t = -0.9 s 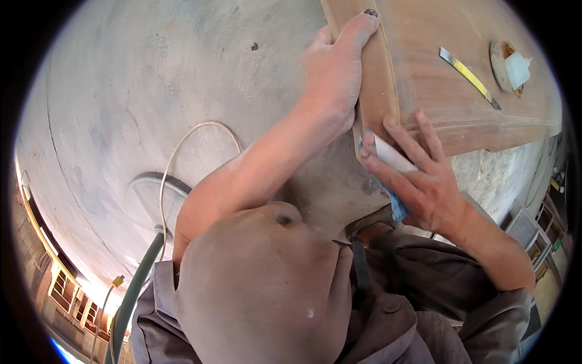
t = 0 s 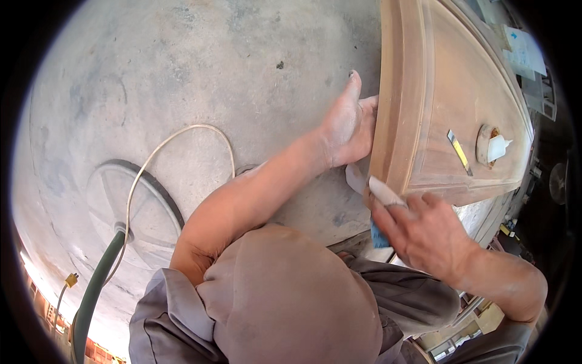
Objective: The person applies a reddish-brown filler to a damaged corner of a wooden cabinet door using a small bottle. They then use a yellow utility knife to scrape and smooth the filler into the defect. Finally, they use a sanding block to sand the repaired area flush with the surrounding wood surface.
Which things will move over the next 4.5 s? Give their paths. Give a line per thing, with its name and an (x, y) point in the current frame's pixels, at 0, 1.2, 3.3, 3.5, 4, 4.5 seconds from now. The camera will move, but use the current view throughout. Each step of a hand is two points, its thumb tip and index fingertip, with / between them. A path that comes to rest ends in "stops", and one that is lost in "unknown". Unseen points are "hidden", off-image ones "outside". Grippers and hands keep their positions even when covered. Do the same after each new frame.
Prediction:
blue and yellow sanding block with white sandpaper: (382, 207) (442, 12) outside outside outside outside
left hand: (351, 71)/(399, 99) (374, 93)/(393, 106) (423, 46)/(409, 41) (425, 43)/(411, 39) (426, 45)/(411, 38) (417, 44)/(400, 38)
right hand: (404, 201)/(387, 179) (443, 17)/outside outside outside outside outside

